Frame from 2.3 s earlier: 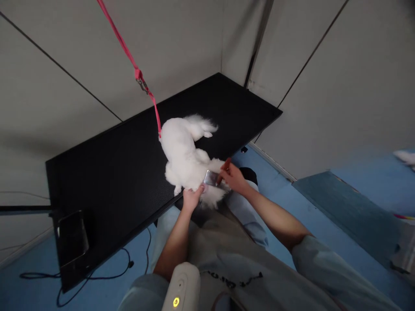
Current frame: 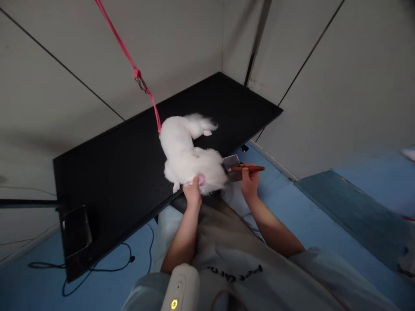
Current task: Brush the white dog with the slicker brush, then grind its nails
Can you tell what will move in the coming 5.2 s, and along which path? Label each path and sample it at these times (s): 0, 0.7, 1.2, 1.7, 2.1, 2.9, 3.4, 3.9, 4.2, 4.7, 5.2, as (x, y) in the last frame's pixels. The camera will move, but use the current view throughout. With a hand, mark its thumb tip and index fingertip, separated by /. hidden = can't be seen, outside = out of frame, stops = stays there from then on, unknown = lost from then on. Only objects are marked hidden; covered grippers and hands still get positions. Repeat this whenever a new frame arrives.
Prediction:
slicker brush with wooden handle: (239, 168) (209, 173) (202, 173) (204, 156) (202, 173) (221, 160) (217, 166) (199, 173) (195, 174) (204, 169) (201, 171)
small white dog: (186, 155) (181, 153) (181, 153) (180, 152) (180, 152) (178, 149) (181, 147) (178, 144) (177, 145) (179, 147) (179, 149)
left hand: (196, 176)/(197, 177) (204, 183)/(199, 181) (204, 185)/(195, 178) (202, 184)/(192, 174) (200, 183)/(194, 177) (191, 170)/(190, 171) (192, 164)/(191, 166) (189, 165)/(187, 165) (187, 166)/(186, 164) (188, 169)/(188, 166) (184, 173)/(185, 172)
right hand: (237, 172)/(237, 170) (213, 161)/(214, 161) (203, 163)/(203, 162) (202, 158)/(203, 157) (206, 157)/(208, 156) (221, 161)/(221, 162) (218, 165)/(218, 166) (211, 163)/(212, 164) (204, 165)/(206, 164) (205, 169)/(208, 167) (205, 173)/(206, 170)

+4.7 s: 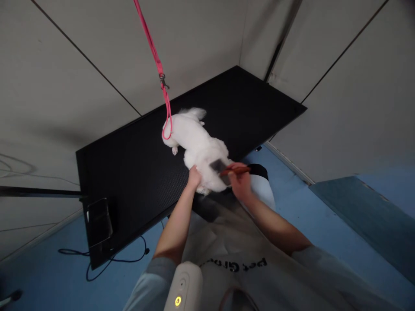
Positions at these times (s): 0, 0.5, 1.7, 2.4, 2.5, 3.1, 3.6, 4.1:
slicker brush with wooden handle: (226, 170) (223, 171) (225, 179) (220, 185) (220, 183) (218, 185) (230, 173) (215, 177)
left hand: (206, 168)/(206, 165) (202, 172)/(203, 171) (206, 174)/(206, 172) (206, 175)/(206, 173) (205, 174)/(206, 172) (202, 176)/(201, 171) (208, 171)/(206, 174) (205, 171)/(201, 175)
right hand: (228, 170)/(230, 168) (227, 174)/(228, 171) (229, 180)/(231, 179) (228, 182)/(230, 180) (228, 181)/(230, 178) (230, 176)/(230, 174) (231, 174)/(231, 172) (217, 179)/(218, 176)

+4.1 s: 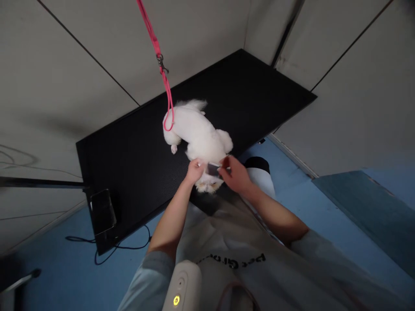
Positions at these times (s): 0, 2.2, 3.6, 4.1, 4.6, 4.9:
slicker brush with wooden handle: (218, 169) (212, 181) (214, 180) (222, 178) (228, 169) (223, 175)
left hand: (207, 163)/(204, 167) (205, 166)/(204, 167) (206, 165)/(203, 171) (199, 162)/(204, 168) (203, 171)/(203, 168) (206, 171)/(203, 166)
right hand: (219, 171)/(221, 168) (214, 181)/(214, 178) (220, 180)/(221, 177) (223, 182)/(224, 180) (226, 175)/(228, 171) (224, 177)/(225, 172)

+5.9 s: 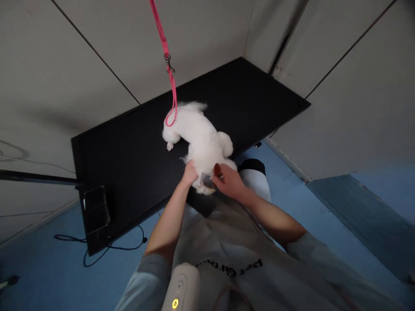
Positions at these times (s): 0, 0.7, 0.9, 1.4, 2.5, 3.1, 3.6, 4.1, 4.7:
slicker brush with wooden handle: (211, 179) (215, 177) (216, 175) (214, 177) (232, 130) (212, 138) (223, 128) (215, 144) (215, 147)
left hand: (204, 166)/(205, 164) (207, 164)/(208, 163) (207, 165)/(208, 163) (201, 168)/(203, 163) (199, 161)/(195, 149) (204, 161)/(199, 149) unknown
right hand: (215, 176)/(217, 174) (214, 181)/(214, 178) (216, 177)/(216, 174) (223, 167)/(224, 165) (231, 135)/(230, 134) (219, 128)/(219, 128) (222, 131)/(222, 130) (222, 134)/(223, 135) (223, 137)/(223, 138)

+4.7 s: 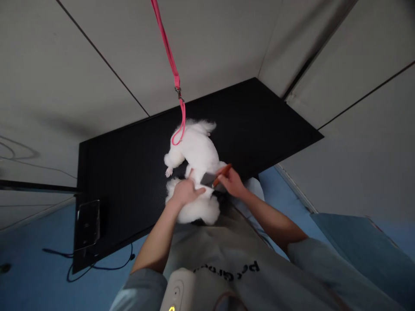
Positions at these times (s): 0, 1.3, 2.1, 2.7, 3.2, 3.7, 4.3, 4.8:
slicker brush with wooden handle: (214, 179) (220, 170) (204, 187) (207, 184) (222, 168) (211, 180) (204, 184) (233, 156)
left hand: (204, 188)/(194, 177) (187, 195)/(190, 190) (184, 194)/(188, 192) (188, 197)/(191, 197) (190, 200)/(192, 200) (190, 198)/(190, 202) (190, 197)/(189, 203) (189, 179)/(191, 174)
right hand: (224, 169)/(224, 168) (222, 175)/(224, 174) (215, 179)/(216, 179) (218, 176)/(218, 176) (220, 175)/(221, 174) (219, 176)/(219, 176) (215, 178)/(215, 177) (230, 157)/(234, 156)

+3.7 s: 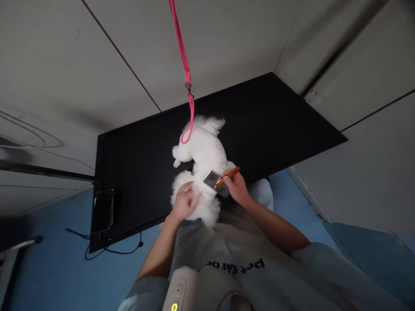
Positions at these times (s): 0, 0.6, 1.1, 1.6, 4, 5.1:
slicker brush with wooden handle: (219, 180) (211, 183) (244, 157) (209, 197) (209, 195) (227, 167)
left hand: (197, 196)/(196, 199) (197, 195)/(195, 201) (197, 177)/(199, 172) (214, 153)/(207, 138) (197, 148)/(191, 147) unknown
right hand: (227, 176)/(227, 176) (223, 178)/(223, 178) (241, 158)/(244, 157) (210, 206)/(212, 202) (217, 202)/(215, 201) (225, 180)/(222, 182)

